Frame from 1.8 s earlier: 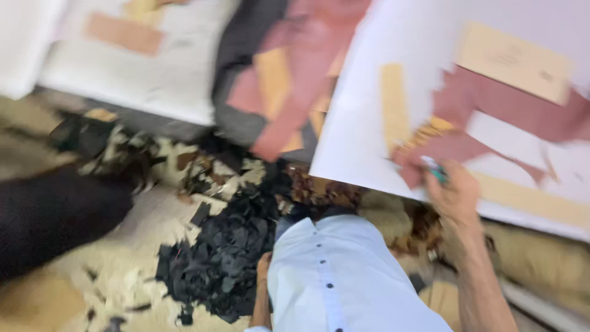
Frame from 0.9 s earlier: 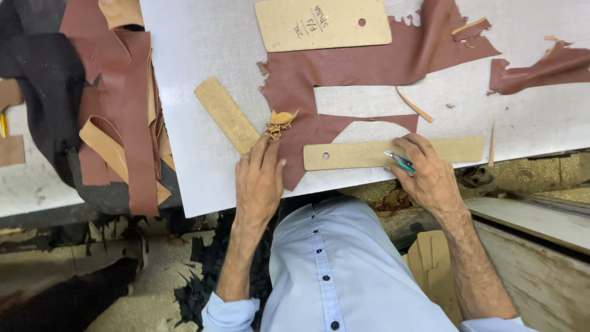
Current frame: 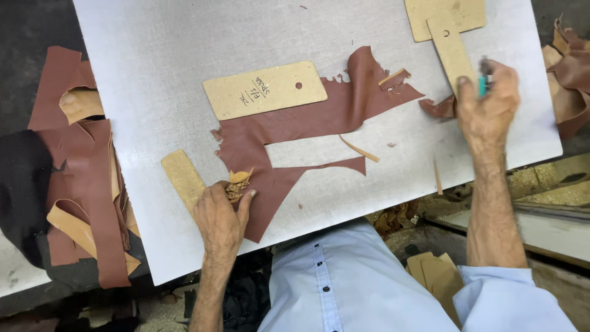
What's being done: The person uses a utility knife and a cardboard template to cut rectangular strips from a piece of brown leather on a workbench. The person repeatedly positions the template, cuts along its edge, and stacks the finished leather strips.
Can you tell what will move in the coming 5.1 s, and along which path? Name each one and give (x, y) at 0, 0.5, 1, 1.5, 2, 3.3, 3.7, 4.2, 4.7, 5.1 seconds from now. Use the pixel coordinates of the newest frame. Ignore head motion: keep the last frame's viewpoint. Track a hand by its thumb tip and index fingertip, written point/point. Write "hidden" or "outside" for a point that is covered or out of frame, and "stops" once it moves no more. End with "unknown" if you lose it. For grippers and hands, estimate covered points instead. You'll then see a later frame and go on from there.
teal utility knife: (483, 81) (413, 100) (428, 126) (320, 110) (323, 110) (416, 200) (409, 159) (408, 159) (418, 158) (421, 154)
long narrow cardboard template: (456, 65) (471, 96) stops
wide cardboard template marked 2XL: (265, 89) (265, 89) (265, 89) (267, 112) (248, 127) (341, 203) (339, 138) (348, 136) stops
large ragged brown leather piece: (300, 120) (302, 125) (313, 143) (297, 150) (281, 134) stops
left hand: (251, 195)/(225, 185) (226, 212)/(218, 216) (289, 187)/(270, 160) (274, 193)/(249, 174) (258, 180)/(241, 171) (280, 232)/(267, 206) (280, 171)/(269, 161) (305, 177)/(297, 166) (316, 176)/(307, 167) (332, 195)/(328, 188)
right hand: (464, 81)/(478, 68) (401, 100)/(406, 94) (426, 125)/(435, 119) (305, 128)/(328, 109) (310, 117)/(319, 111) (395, 201)/(393, 190) (397, 156)/(401, 140) (401, 158)/(404, 144) (407, 155)/(411, 150) (413, 153)/(417, 149)

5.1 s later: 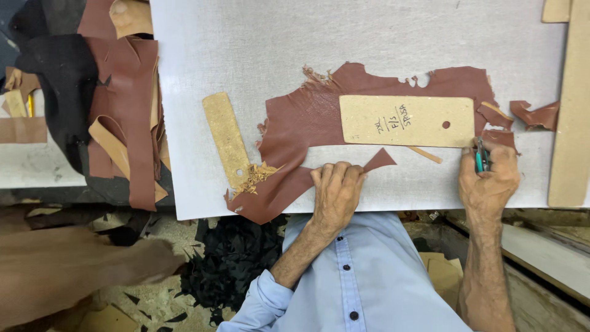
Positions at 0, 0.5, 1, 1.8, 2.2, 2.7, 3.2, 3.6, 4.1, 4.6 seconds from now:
teal utility knife: (479, 157) (478, 155) (458, 157) (444, 159) (467, 159) outside outside outside outside (557, 155)
left hand: (365, 177)/(362, 169) (352, 178)/(350, 158) (344, 147)/(339, 134) (324, 146)/(318, 136) (307, 145)/(301, 136) unknown
right hand: (470, 153)/(477, 150) (469, 150)/(478, 150) (458, 152)/(466, 143) (444, 162)/(458, 142) (468, 161)/(482, 142) outside outside outside outside (554, 149)/(575, 127)

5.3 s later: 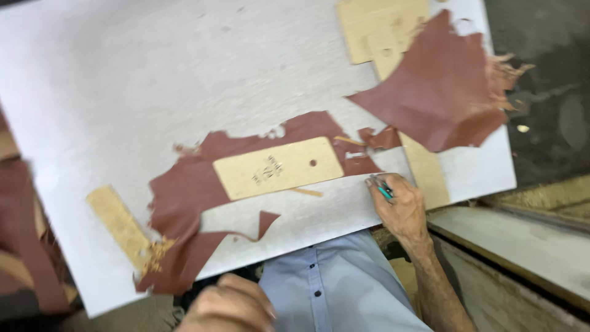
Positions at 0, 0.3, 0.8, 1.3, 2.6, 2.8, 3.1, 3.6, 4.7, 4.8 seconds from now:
teal utility knife: (383, 189) (383, 185) (390, 173) (405, 163) hidden hidden (392, 164) (188, 226) (179, 135) (174, 148)
long brown leather strip: (26, 240) (26, 240) (26, 240) (26, 240) (26, 240) (26, 240) (55, 204) (83, 253) (127, 124) (127, 124)
long brown leather strip: hidden hidden hidden hidden hidden hidden hidden hidden (24, 151) (7, 162)
right hand: (372, 183)/(379, 181) (370, 180)/(380, 183) (379, 167)/(388, 172) (401, 161)/(403, 169) unknown

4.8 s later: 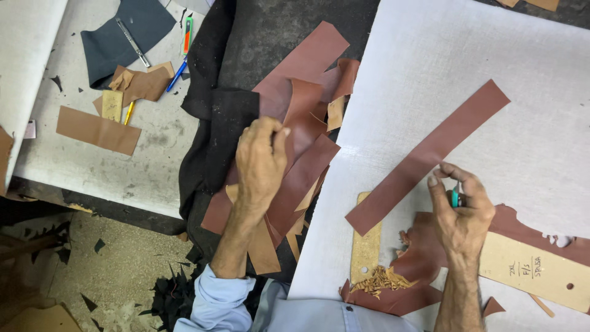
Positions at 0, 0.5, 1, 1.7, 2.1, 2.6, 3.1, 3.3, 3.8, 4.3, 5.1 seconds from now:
teal utility knife: (457, 196) (473, 228) (559, 125) (442, 190) (405, 224) (499, 176) (348, 196) (344, 237) (435, 206) (456, 172) (438, 184)
long brown leather strip: (302, 115) (402, 247) (459, 162) (442, 148) stops
short brown leather strip: hidden (327, 227) (327, 227) (338, 210) (305, 211) (388, 182) (400, 139) (396, 144) (396, 144) (396, 144) hidden
short brown leather strip: (302, 65) (302, 65) (302, 65) (302, 65) (302, 65) (302, 65) (302, 65) (301, 65) (344, 146) (390, 190) (390, 147)
left hand: (285, 129)/(278, 129) (383, 267)/(381, 239) (366, 221)/(361, 205) (325, 226)/(314, 220) (309, 214)/(298, 190) (320, 211)/(319, 195) (281, 97)/(264, 65) (278, 99)/(261, 78) (339, 163)/(349, 138) (350, 205)/(348, 186) (285, 92)/(273, 91)
right hand: (433, 181)/(441, 169) (432, 217)/(441, 194) (512, 116)/(535, 101) (426, 178)/(439, 167) (383, 217)/(386, 197) (454, 167)/(457, 159) (364, 184)/(356, 169) (345, 229)/(344, 211) (399, 202)/(421, 168) (422, 185)/(427, 172) (414, 175)/(429, 157)

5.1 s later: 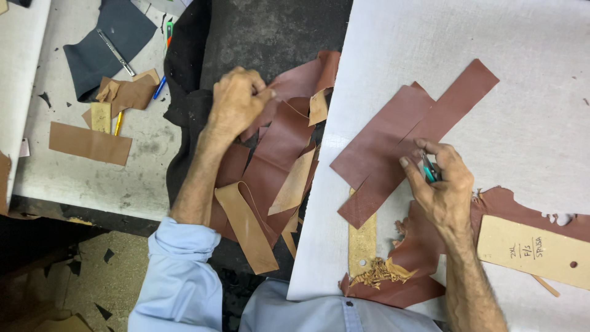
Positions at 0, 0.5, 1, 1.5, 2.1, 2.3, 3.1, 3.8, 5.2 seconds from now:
teal utility knife: (430, 170) (391, 202) (427, 107) (415, 180) (406, 170) (445, 184) (448, 157) (412, 245) (511, 76)
short brown leather strip: (281, 92) (350, 191) (383, 151) (383, 136) (383, 136) (383, 136) hidden hidden hidden
short creased brown leather strip: (279, 148) (279, 148) (279, 148) (283, 139) (311, 133) (389, 202) (384, 138) stops
long creased brown leather strip: hidden hidden hidden hidden (289, 97) (289, 97) (291, 100) (389, 260) (425, 135)
left hand: (271, 89)/(259, 89) (334, 198)/(335, 165) (345, 169)/(333, 148) (282, 119)/(273, 121) (332, 150)/(329, 143) (380, 223)/(367, 200) (297, 122)/(275, 99) (357, 250)/(366, 227) (363, 204)/(350, 189)
right hand: (405, 162)/(419, 143) (390, 187)/(369, 171) (406, 109)/(433, 85) (392, 167)/(404, 152) (377, 172)/(395, 135) (407, 185)/(410, 176) (428, 145)/(446, 136) (408, 242)/(386, 218) (472, 76)/(484, 85)

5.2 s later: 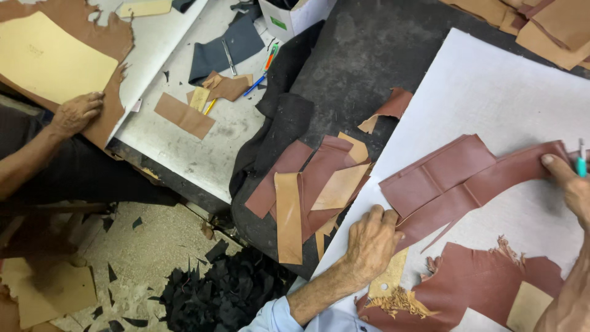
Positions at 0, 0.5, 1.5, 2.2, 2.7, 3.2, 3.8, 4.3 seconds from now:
teal utility knife: (582, 161) outside hidden (426, 274) (430, 289) (490, 309) (512, 317) outside
long creased brown leather strip: (479, 189) (527, 241) (494, 228) (505, 226) stops
tan-backed leather strip: (289, 218) (289, 218) (289, 218) (298, 196) (373, 257) (405, 297) (387, 276) (373, 308)
left hand: (401, 237)/(392, 219) (398, 241)/(391, 220) (403, 263)/(396, 234) (316, 206)/(310, 201) (356, 244)/(344, 242) (381, 275)/(377, 268) (336, 262)/(336, 256) (344, 296)/(354, 287)
right hand: (539, 152)/(551, 164) outside (571, 277)/(584, 272) (397, 256)/(415, 227) (416, 284)/(406, 258) (462, 300)/(457, 286) (495, 302)/(489, 295) outside/(405, 318)

